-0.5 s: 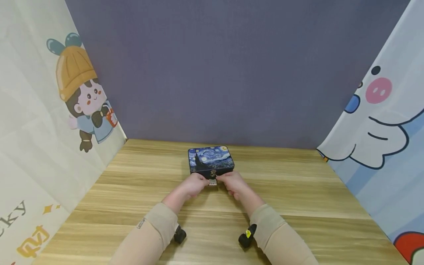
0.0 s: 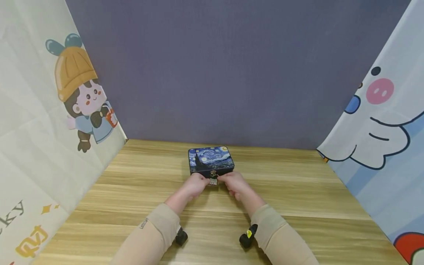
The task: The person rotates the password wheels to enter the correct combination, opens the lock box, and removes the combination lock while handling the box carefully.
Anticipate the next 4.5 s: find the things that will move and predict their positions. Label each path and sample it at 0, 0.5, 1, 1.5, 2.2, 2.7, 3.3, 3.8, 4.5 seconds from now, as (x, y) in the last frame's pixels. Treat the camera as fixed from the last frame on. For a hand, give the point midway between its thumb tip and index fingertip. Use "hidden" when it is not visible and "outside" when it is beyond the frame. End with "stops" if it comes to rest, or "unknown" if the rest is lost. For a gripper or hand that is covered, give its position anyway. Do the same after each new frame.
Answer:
small metal combination padlock: (213, 181) (216, 182) (219, 181) (220, 193) (220, 206) stops
left hand: (208, 184) (213, 185) (216, 186) (214, 198) (215, 211) (213, 212) (212, 211) (212, 210) (213, 198)
right hand: (219, 180) (223, 180) (225, 180) (227, 192) (230, 206) (229, 208) (229, 209) (227, 209) (229, 196)

